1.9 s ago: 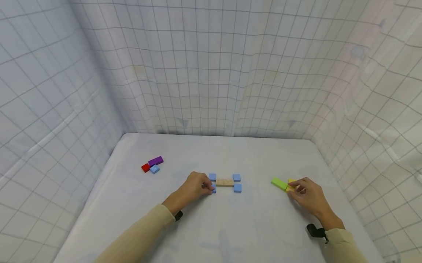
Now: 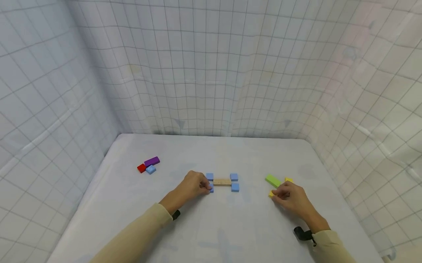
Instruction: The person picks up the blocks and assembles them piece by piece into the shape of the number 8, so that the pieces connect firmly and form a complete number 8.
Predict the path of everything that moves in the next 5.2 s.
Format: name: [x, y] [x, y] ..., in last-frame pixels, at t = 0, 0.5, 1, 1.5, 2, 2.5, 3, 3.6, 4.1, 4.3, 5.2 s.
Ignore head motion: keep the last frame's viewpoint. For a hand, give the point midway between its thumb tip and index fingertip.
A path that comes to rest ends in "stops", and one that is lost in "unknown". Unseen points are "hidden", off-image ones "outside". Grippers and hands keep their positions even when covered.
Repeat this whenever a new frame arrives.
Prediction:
yellow square block: [272, 194] [261, 194] [251, 194] [245, 196] [240, 198] [237, 197] stops
right hand: [266, 196] [256, 196] [246, 196] [240, 197] [235, 199] [232, 200] stops

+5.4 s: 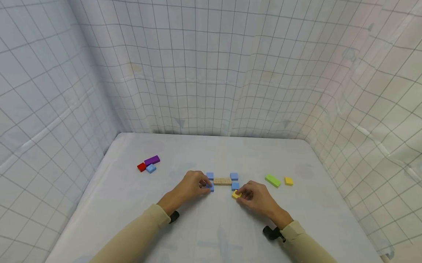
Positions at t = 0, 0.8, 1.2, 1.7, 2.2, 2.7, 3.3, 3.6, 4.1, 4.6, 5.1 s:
light blue square block: [151, 168] [151, 168] [151, 168] [152, 169] [157, 172] [168, 180] [184, 189] [191, 193] [200, 196] [207, 198] [209, 197]
left hand: [204, 188] [174, 174] [150, 169] [145, 171] [150, 175] [161, 183] [176, 192] [184, 197] [193, 200] [198, 200] [201, 200]

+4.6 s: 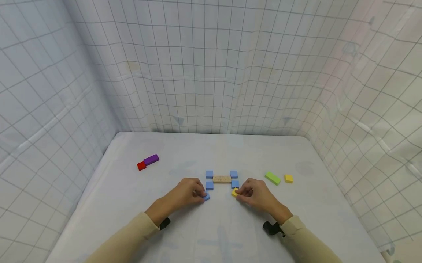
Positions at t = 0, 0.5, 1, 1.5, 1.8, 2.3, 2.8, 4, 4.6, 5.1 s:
right hand: [230, 196] [230, 196] [230, 197] [230, 197] [230, 196] [230, 196] [231, 197] [253, 180] [265, 179] [262, 182]

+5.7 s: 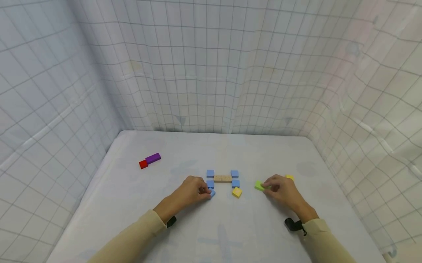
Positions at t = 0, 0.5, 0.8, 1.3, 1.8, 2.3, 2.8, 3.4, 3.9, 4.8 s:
lime green rectangular block: [262, 187] [257, 192] [255, 195] [251, 200] [246, 204] [238, 207] [231, 207] [226, 204] [222, 199] [222, 196]
right hand: [257, 189] [253, 194] [251, 197] [247, 202] [242, 206] [234, 209] [227, 210] [222, 207] [219, 203] [218, 199]

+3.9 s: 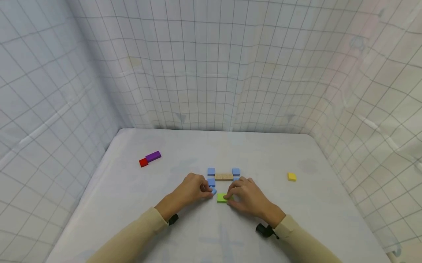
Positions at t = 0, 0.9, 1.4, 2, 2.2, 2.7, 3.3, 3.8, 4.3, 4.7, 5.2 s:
right hand: [220, 201] [219, 198] [219, 198] [227, 191] [232, 192] [232, 193] [232, 193] [231, 192] [223, 196] stops

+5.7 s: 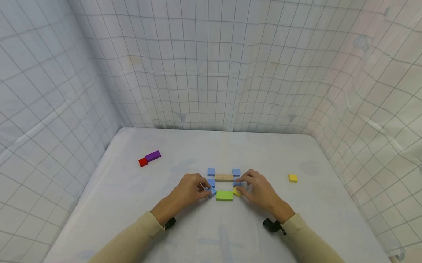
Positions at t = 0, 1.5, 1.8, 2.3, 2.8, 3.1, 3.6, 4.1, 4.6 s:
yellow square block: [293, 178] [293, 178] [293, 178] [293, 178] [293, 178] [293, 178] [293, 177] [291, 177] [281, 174]
left hand: [204, 191] [203, 182] [203, 182] [202, 173] stops
right hand: [229, 187] [233, 182] [233, 182] [243, 176] [263, 172] [274, 172] [282, 178] [282, 178] [274, 177]

